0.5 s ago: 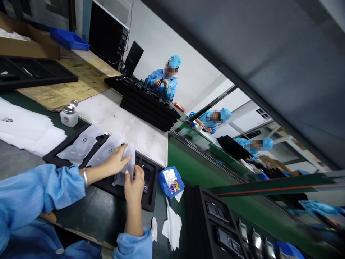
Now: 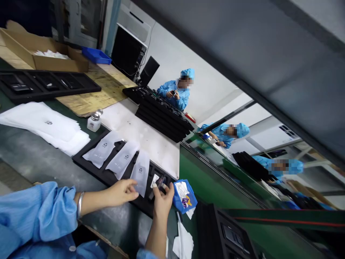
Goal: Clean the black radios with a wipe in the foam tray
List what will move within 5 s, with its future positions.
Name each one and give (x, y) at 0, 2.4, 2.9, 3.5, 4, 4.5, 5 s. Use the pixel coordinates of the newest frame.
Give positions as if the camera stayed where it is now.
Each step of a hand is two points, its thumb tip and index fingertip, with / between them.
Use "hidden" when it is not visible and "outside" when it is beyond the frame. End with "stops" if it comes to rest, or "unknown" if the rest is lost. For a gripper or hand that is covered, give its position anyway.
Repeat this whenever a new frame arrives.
black radio: (162, 186) hidden hidden (114, 217) (119, 218) (105, 223) (98, 212)
translucent plastic sleeve: hidden (65, 135) (59, 134) (61, 172) (73, 182) (81, 199) (82, 199)
left hand: (140, 195)/(140, 186) (72, 136)/(70, 139) (74, 148)/(72, 148) (80, 190)/(79, 195) (92, 199)/(93, 202) (90, 200)/(99, 195) (84, 186)/(95, 179)

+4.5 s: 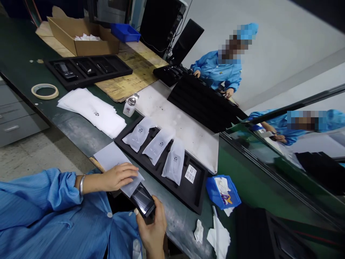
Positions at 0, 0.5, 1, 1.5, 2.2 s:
black radio: (142, 199) (136, 189) (137, 189) (136, 185) (129, 164)
translucent plastic sleeve: (125, 177) (127, 177) (130, 186) (131, 183) (127, 166)
left hand: (132, 179)/(138, 176) (127, 167)/(135, 161) (132, 183)/(133, 184) (131, 188)/(138, 177) (133, 173)/(138, 149)
right hand: (141, 208)/(153, 195) (136, 196)/(146, 182) (135, 196)/(144, 181) (132, 191)/(142, 175) (137, 171)/(138, 165)

